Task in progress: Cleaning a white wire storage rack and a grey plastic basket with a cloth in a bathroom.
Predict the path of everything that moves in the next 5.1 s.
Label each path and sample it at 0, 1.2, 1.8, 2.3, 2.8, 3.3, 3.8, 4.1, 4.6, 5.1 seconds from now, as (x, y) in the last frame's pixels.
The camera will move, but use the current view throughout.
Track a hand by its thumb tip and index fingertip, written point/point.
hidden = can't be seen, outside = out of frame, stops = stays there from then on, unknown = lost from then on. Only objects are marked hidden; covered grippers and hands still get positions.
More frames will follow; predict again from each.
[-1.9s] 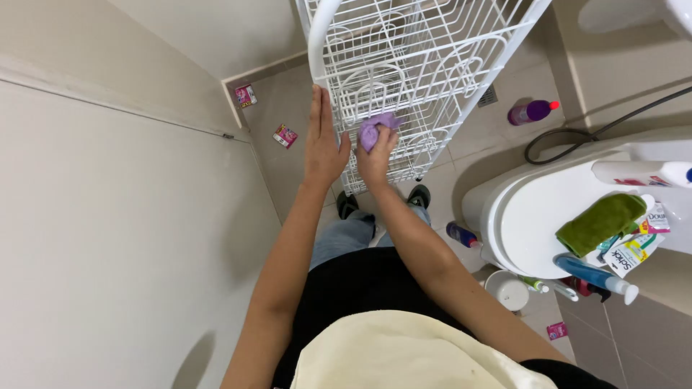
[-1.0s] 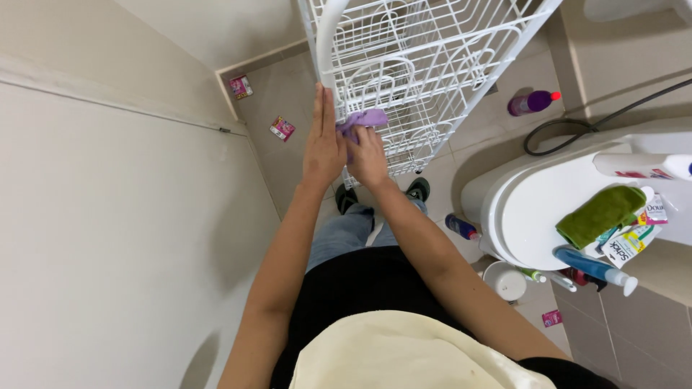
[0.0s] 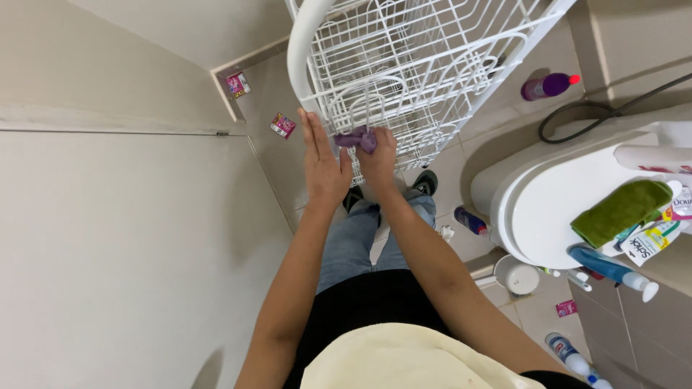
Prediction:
white wire storage rack: (402, 70) (385, 65) (395, 73) (406, 81) (369, 95) (365, 101) (345, 102) (348, 103) (367, 76) (367, 61)
purple cleaning cloth: (358, 139) (432, 119) (518, 111) (514, 108) (428, 166) (467, 107) (478, 65) (492, 57) (528, 18) (520, 21)
left hand: (340, 146)/(313, 112) (396, 152)/(380, 115) (411, 163)/(385, 134) (482, 141)/(457, 113) (444, 143)/(425, 129) (367, 194)/(340, 182) (318, 201)/(303, 188) (254, 179)/(261, 175) (233, 114)/(245, 101) (239, 78)/(257, 67)
right hand: (356, 145)/(365, 132) (419, 126)/(442, 109) (510, 115)/(530, 100) (506, 100)/(514, 80) (428, 159)/(429, 154) (483, 111)/(487, 108) (476, 48)/(482, 29) (478, 39)/(491, 30) (519, 5)/outside (513, 12)/outside

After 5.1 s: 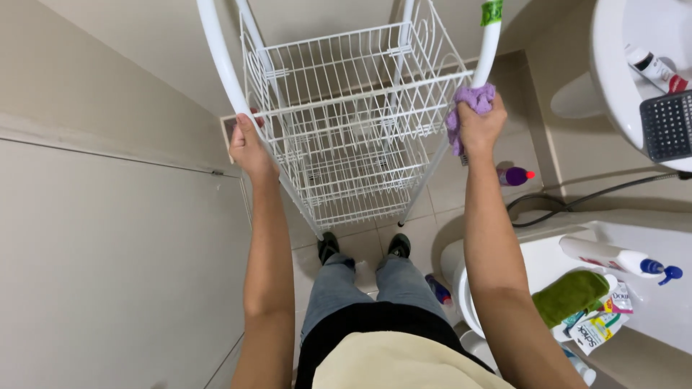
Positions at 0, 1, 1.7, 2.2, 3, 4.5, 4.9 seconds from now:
white wire storage rack: (348, 121) (351, 131) (335, 135) stops
purple cleaning cloth: (468, 110) hidden (409, 80) (351, 131) (292, 191) (395, 194) (316, 208)
left hand: (240, 118)/(256, 112) (307, 204)/(299, 195) (304, 213)/(299, 202) (283, 237)/(278, 226) (264, 234)/(261, 224) (303, 225)/(300, 214) (303, 228)/(302, 218)

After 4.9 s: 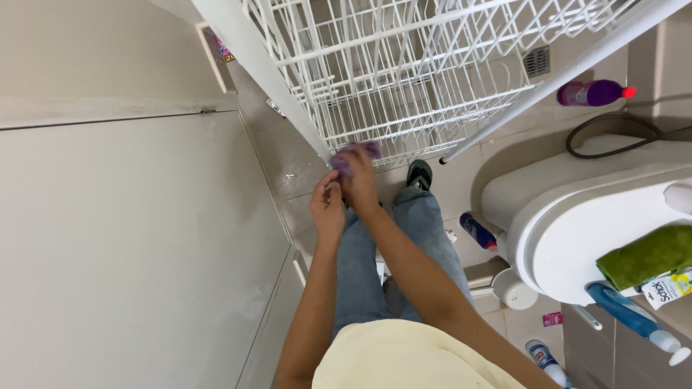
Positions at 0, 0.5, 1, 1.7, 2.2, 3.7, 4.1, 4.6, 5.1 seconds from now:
purple cleaning cloth: (351, 158) (492, 117) (388, 152) (408, 169) (419, 143) (484, 131) (430, 134) (488, 124) (502, 131)
left hand: (335, 185)/(334, 172) (338, 190)/(336, 177) (347, 184)/(346, 170) (346, 186)/(347, 175) (344, 192)/(346, 182) (359, 194)/(362, 184) (375, 189)/(378, 179) stops
right hand: (346, 165)/(343, 154) (502, 112)/(522, 101) (386, 153)/(402, 137) (411, 168)/(417, 156) (417, 148)/(429, 134) (483, 128)/(491, 126) (444, 133)/(444, 126) (489, 133)/(493, 121) (520, 125)/(532, 124)

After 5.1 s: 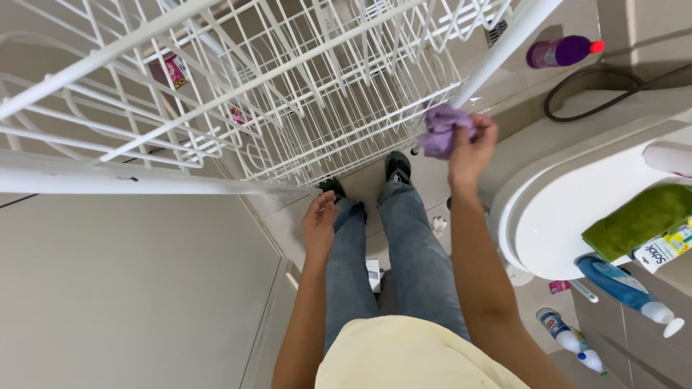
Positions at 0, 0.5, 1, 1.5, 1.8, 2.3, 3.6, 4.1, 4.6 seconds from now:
purple cleaning cloth: (443, 130) (444, 104) (493, 87) (434, 120) (422, 145) (448, 126) (380, 152) (305, 193) (304, 182)
left hand: (329, 204)/(331, 193) (336, 199)/(337, 188) (336, 200)/(338, 188) (347, 203)/(349, 193) (353, 207)/(354, 197) (368, 211)/(369, 202) (299, 241)/(298, 232) (290, 248)/(289, 238) (283, 251)/(281, 241)
right hand: (460, 120)/(471, 119) (460, 101)/(472, 94) (535, 71)/(532, 63) (432, 127)/(442, 133) (428, 147)/(436, 148) (445, 142)/(460, 134) (376, 162)/(389, 150) (312, 199)/(316, 184) (306, 193)/(317, 181)

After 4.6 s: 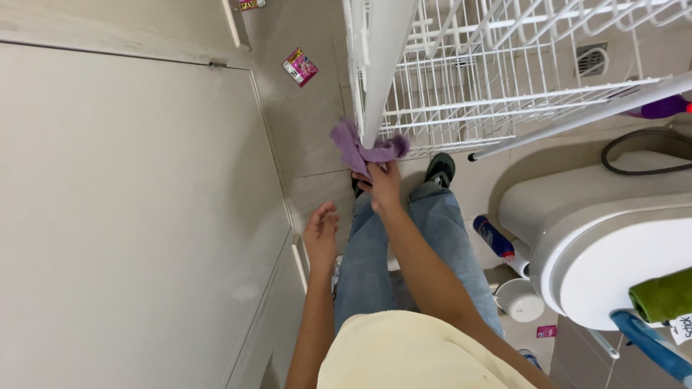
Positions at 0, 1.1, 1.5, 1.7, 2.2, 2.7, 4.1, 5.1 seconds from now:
white wire storage rack: (487, 59) (487, 59) (487, 59) (487, 59) (487, 59) (487, 59) (487, 59) (566, 83)
purple cleaning cloth: (365, 150) (361, 158) (385, 165) (463, 155) (419, 163) (489, 170) (682, 109) (480, 111)
left hand: (331, 217)/(331, 205) (343, 211)/(343, 197) (348, 203)/(348, 190) (350, 199)/(352, 186) (386, 198)/(389, 188) (411, 200)/(414, 191) (444, 192)/(444, 178) (403, 85)/(366, 44)
right hand: (367, 162)/(378, 154) (353, 171)/(370, 158) (401, 167)/(411, 153) (473, 159)/(486, 155) (409, 164)/(425, 162) (502, 169)/(509, 172) (648, 121)/(685, 112) (487, 124)/(512, 80)

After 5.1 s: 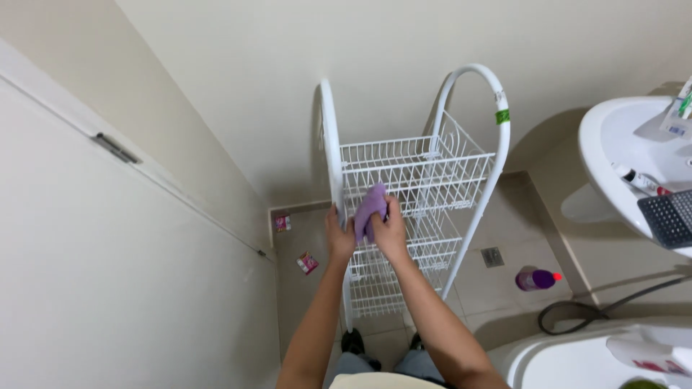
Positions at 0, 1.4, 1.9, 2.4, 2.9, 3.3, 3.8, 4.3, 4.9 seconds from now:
white wire storage rack: (405, 205) (429, 228) (428, 227) (458, 219) (477, 223) (472, 215) (450, 211) (428, 205) (425, 196)
purple cleaning cloth: (371, 210) (347, 229) (355, 253) (445, 241) (481, 246) (487, 232) (468, 241) (454, 216) (458, 258)
left hand: (353, 220)/(335, 205) (367, 300)/(352, 278) (367, 297)/(361, 289) (450, 302)/(440, 292) (397, 189)/(391, 160) (398, 182)/(390, 169) (361, 235)/(351, 223) (358, 267)/(348, 260) (456, 279)/(454, 268)
right hand: (375, 214)/(378, 199) (348, 207)/(347, 187) (353, 258)/(363, 220) (441, 258)/(450, 219) (480, 260)/(484, 226) (490, 248)/(491, 212) (475, 250)/(457, 221) (454, 222)/(436, 209) (453, 273)/(465, 236)

